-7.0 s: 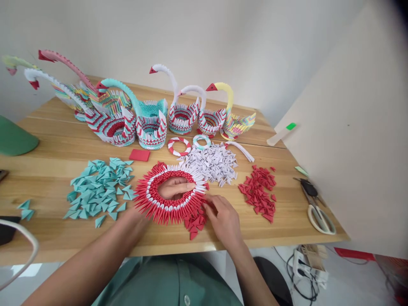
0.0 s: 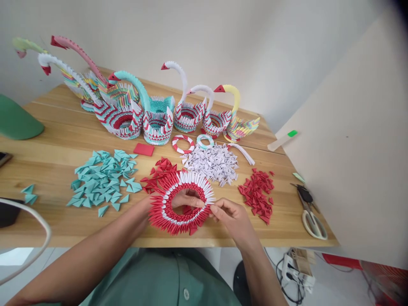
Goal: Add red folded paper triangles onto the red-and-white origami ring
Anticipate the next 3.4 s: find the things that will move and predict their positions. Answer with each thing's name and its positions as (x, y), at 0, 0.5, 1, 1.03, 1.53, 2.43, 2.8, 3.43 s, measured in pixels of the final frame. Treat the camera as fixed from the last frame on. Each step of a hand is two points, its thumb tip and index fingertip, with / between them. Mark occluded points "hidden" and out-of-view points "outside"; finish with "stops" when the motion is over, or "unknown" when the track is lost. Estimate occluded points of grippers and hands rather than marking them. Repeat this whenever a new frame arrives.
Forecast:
red folded paper triangle: hidden hidden hidden hidden (211, 211) (220, 203) (221, 207) (215, 211)
right hand: (211, 206)/(211, 215) (212, 201)/(209, 210) (206, 196)/(202, 206) (206, 195)/(201, 206) (219, 211)/(213, 209) (220, 201)/(219, 201) (225, 202)/(222, 206) (219, 210)/(217, 205)

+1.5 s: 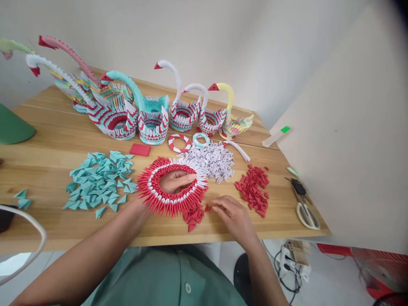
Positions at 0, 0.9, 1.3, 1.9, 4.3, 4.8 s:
red-and-white origami ring: (172, 187) (176, 197) stops
red folded paper triangle: (208, 207) (216, 198) (217, 203) (211, 207) (213, 210) (217, 212)
left hand: (198, 178)/(191, 189) (203, 195)/(193, 202) (202, 195)/(194, 202) (204, 197)/(195, 202) (206, 196)/(197, 204) (206, 200)/(196, 205)
right hand: (215, 207)/(210, 205) (215, 197)/(215, 197) (221, 198)/(218, 202) (215, 205)/(213, 201) (208, 206)/(208, 207) (221, 208)/(218, 208)

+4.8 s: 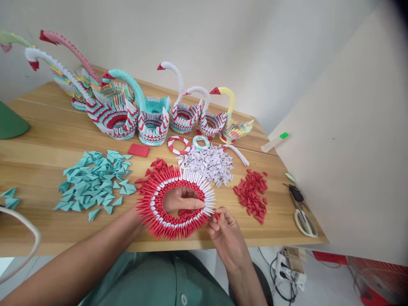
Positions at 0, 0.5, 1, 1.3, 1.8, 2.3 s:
red-and-white origami ring: (176, 203) (175, 204) (177, 203) (177, 199) (179, 202) (179, 211)
red folded paper triangle: (216, 218) (214, 218) (211, 219) (208, 215) (210, 208) hidden
left hand: (206, 205)/(195, 209) (208, 210)/(197, 210) (207, 205)/(198, 206) (205, 197)/(192, 204) (209, 201)/(202, 200) (201, 196)/(207, 195)
right hand: (221, 213)/(217, 213) (217, 214)/(214, 216) (213, 214)/(212, 218) (211, 213)/(211, 215) (212, 206)/(208, 205) (210, 210)/(207, 214)

